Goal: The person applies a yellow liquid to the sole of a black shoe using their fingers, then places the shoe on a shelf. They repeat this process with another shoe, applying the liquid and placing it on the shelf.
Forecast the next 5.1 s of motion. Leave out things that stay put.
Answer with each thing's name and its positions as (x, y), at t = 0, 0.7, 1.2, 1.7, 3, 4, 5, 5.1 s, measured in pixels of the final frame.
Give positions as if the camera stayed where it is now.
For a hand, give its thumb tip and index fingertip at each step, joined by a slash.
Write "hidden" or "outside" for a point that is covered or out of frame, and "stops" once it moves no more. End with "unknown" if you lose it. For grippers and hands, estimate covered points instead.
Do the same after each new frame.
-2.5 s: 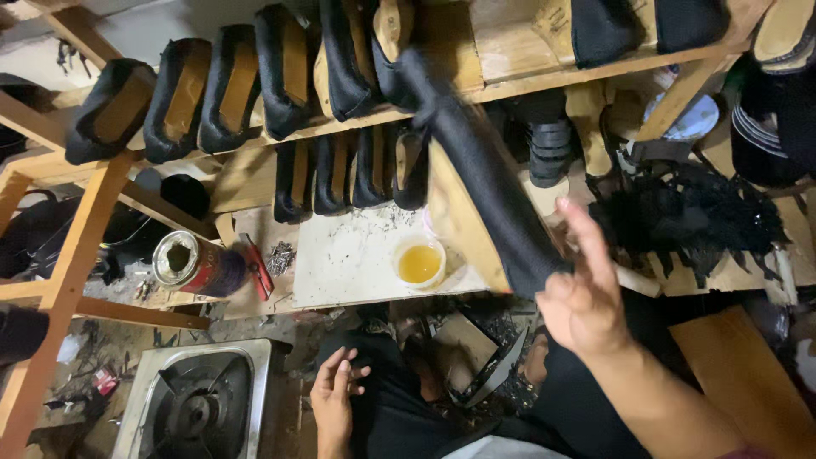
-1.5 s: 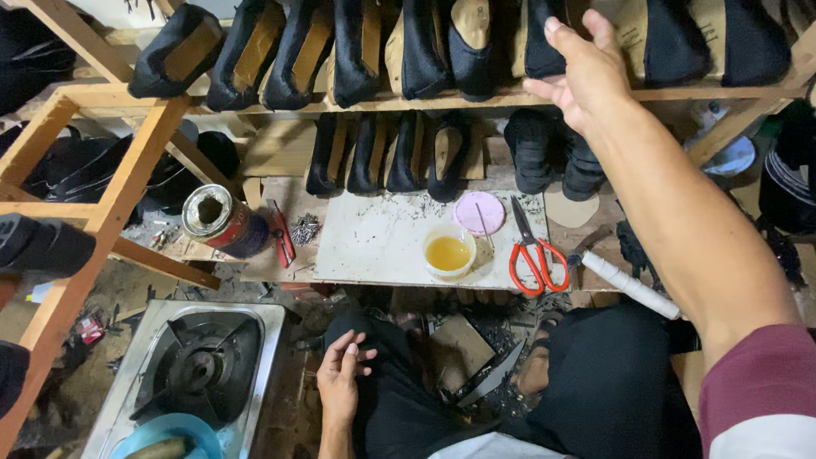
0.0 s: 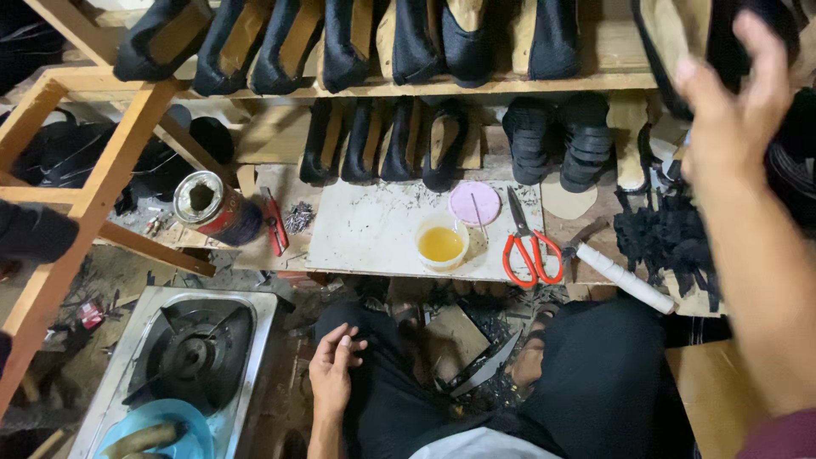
black shoe on a wooden last: (678, 48) (437, 386) (479, 435) (514, 422) (423, 405) (442, 398) (427, 403) (425, 407)
left hand: (347, 327)/(350, 312) (413, 355)/(436, 351) (463, 425)/(480, 389) (502, 412)/(514, 388) (403, 403)/(422, 375) (424, 405)/(423, 337) (405, 410)/(412, 350) (404, 414)/(410, 352)
right hand: (685, 70)/(743, 13) (474, 433)/(473, 373) (475, 420)/(472, 372) (525, 432)/(531, 393) (474, 307)/(477, 280) (464, 360)/(448, 335) (431, 282)/(445, 250) (433, 273)/(449, 250)

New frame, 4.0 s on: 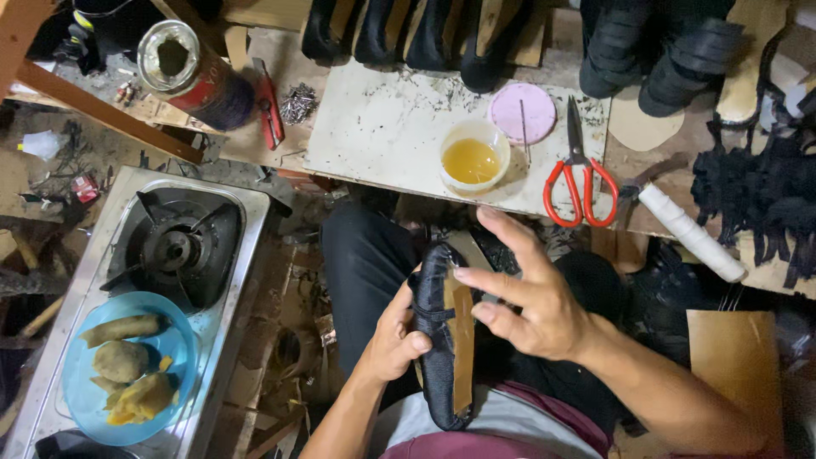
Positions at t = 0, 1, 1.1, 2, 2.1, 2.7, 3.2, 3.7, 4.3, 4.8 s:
black shoe on a wooden last: (445, 335) (428, 336) (425, 340) (441, 350) (442, 350) (440, 344) (432, 332) (419, 327) (446, 346) (442, 346)
left hand: (425, 342)/(432, 265) (402, 342)/(417, 277) (401, 346)/(414, 278) (431, 360)/(437, 282) (432, 362)/(439, 282) (424, 345)/(437, 279) (404, 297)/(414, 262) (399, 317)/(396, 266) (433, 344)/(426, 279) (426, 329)/(428, 273)
right hand: (479, 302)/(464, 272) (450, 206)/(471, 170) (454, 195)/(477, 170) (453, 304)/(436, 285) (460, 300)/(440, 279) (449, 323)/(436, 303) (449, 313)/(442, 289) (460, 188)/(482, 166) (467, 292)/(446, 266) (453, 307)/(437, 287)

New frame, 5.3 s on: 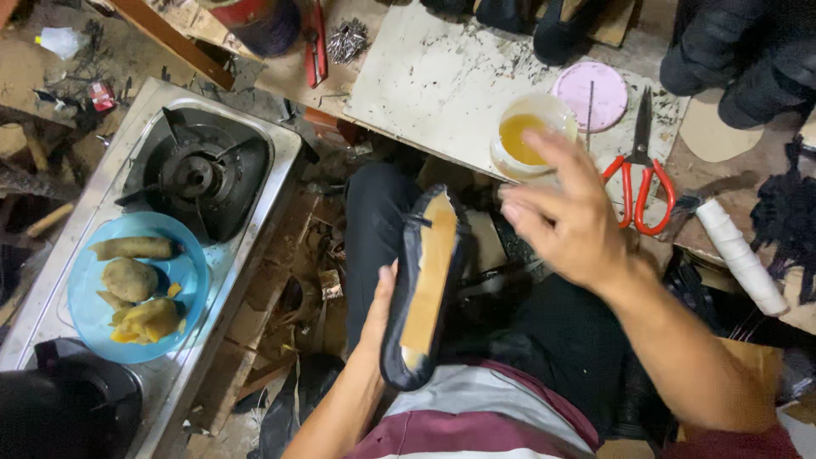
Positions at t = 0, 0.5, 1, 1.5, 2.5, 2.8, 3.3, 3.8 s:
black shoe on a wooden last: (423, 288) (433, 301) (456, 313) (459, 311) (449, 283) (444, 270) (462, 262) (463, 259)
left hand: (392, 270)/(423, 252) (402, 301)/(426, 252) (431, 307)/(453, 257) (436, 304)/(457, 259) (420, 292)/(435, 246) (420, 283)/(426, 235) (442, 280)/(444, 228) (438, 273)/(443, 226)
right hand: (512, 213)/(509, 192) (524, 159)/(544, 158) (485, 291)/(466, 269) (486, 293)/(473, 272) (508, 168)/(535, 139) (540, 172)/(553, 188) (474, 315)/(464, 283) (466, 351)/(456, 321)

